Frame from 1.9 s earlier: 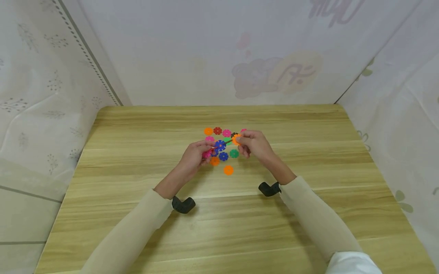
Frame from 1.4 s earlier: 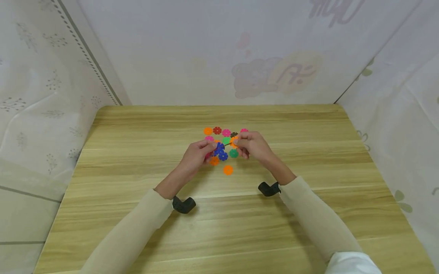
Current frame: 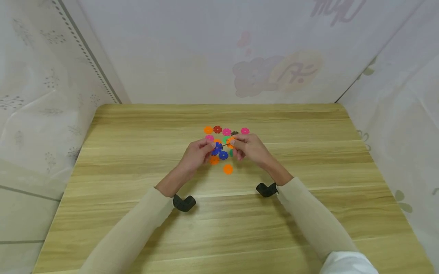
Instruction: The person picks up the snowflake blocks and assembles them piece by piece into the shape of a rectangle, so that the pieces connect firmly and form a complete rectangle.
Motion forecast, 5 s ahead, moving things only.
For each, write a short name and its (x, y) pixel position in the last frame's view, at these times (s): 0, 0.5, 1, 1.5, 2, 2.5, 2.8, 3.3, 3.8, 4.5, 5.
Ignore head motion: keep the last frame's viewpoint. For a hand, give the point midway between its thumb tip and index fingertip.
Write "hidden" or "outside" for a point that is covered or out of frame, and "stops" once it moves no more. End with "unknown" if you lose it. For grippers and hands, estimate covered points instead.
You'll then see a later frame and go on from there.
orange snowflake block: (231, 142) (229, 141) (229, 141) (229, 142) (231, 144) (230, 145) (229, 146) (229, 148) (230, 148) (228, 150) (229, 153)
green snowflake block: (232, 153) (232, 153) (232, 153) (233, 152) (234, 153) (236, 152) (236, 149) (239, 144) (239, 146) (237, 147) (235, 149)
right hand: (225, 144) (228, 139) (229, 146) (228, 150) (228, 153) (231, 154) (231, 151) (234, 145) (233, 146) (232, 151) (231, 154)

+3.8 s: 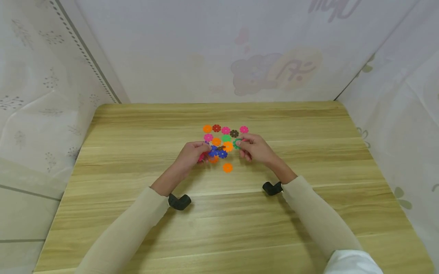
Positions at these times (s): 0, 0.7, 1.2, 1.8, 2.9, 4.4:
right hand: (232, 145) (231, 149) (230, 152) (228, 149) (228, 145) (241, 134)

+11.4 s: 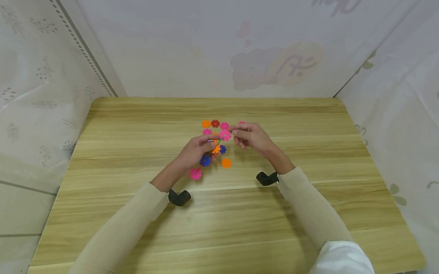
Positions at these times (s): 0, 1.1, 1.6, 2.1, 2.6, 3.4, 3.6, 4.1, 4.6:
orange snowflake block: (215, 148) (208, 143) (206, 144) (207, 145) (208, 145) (205, 147) (206, 146) (210, 149) (211, 149)
green snowflake block: (219, 142) (207, 136) (205, 137) (206, 138) (207, 138) (205, 139) (206, 139) (210, 140) (210, 139)
pink snowflake block: (225, 135) (208, 129) (206, 130) (206, 130) (207, 131) (206, 132) (207, 131) (211, 132) (212, 132)
dark brown snowflake block: (232, 128) (232, 128) (232, 128) (232, 129) (234, 132) (236, 131) (233, 131) (223, 133) (219, 133)
left hand: (213, 140) (200, 135) (199, 135) (199, 135) (200, 134) (198, 135) (200, 134) (205, 133) (206, 133)
right hand: (226, 131) (234, 126) (228, 125) (227, 128) (230, 132) (232, 133) (229, 132) (220, 135) (218, 136)

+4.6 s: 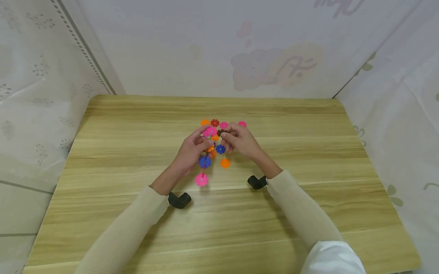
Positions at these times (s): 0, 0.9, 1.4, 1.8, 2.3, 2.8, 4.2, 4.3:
orange snowflake block: (211, 148) (208, 148) (207, 148) (203, 148) stops
green snowflake block: (210, 139) (207, 137) (205, 136) (200, 136) (199, 137) (198, 138) hidden hidden
pink snowflake block: (212, 132) (211, 134) (206, 129) (199, 128) (197, 129) (196, 130) (198, 133) (199, 133)
dark brown snowflake block: (221, 133) (218, 135) (215, 129) (208, 128) (206, 129) (205, 129) (207, 132) (208, 132)
orange snowflake block: (225, 163) (225, 163) (225, 163) (225, 163) (225, 163) (225, 163) (230, 152) (230, 148)
left hand: (206, 133) (208, 133) (203, 129) (199, 128) (197, 129) (196, 130) (197, 133) (198, 133)
right hand: (218, 136) (215, 140) (210, 132) (215, 137) (217, 149) (218, 161) (226, 154) (226, 150)

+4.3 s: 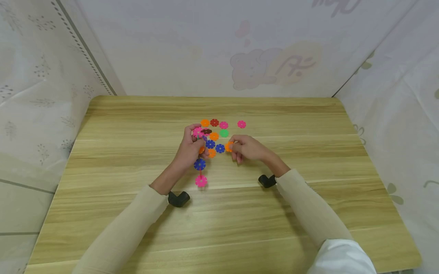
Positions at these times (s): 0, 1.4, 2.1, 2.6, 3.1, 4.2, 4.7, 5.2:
multicolored snowflake block chain: (200, 163) (203, 164) (204, 165) (204, 165) (203, 165) (206, 165) (208, 166) (206, 162)
pink snowflake block: (198, 132) (203, 133) (205, 134) (204, 134) (204, 133) (206, 134) (208, 137) (205, 130)
dark brown snowflake block: (207, 132) (211, 135) (213, 136) (212, 136) (212, 135) (214, 137) (215, 139) (212, 131)
orange snowflake block: (229, 147) (220, 136) (222, 137) (221, 137) (220, 137) (220, 137) (221, 139) (220, 131)
left hand: (197, 132) (202, 133) (203, 135) (203, 134) (202, 134) (204, 135) (205, 137) (203, 130)
right hand: (226, 149) (218, 138) (219, 140) (218, 140) (217, 140) (217, 140) (217, 141) (217, 133)

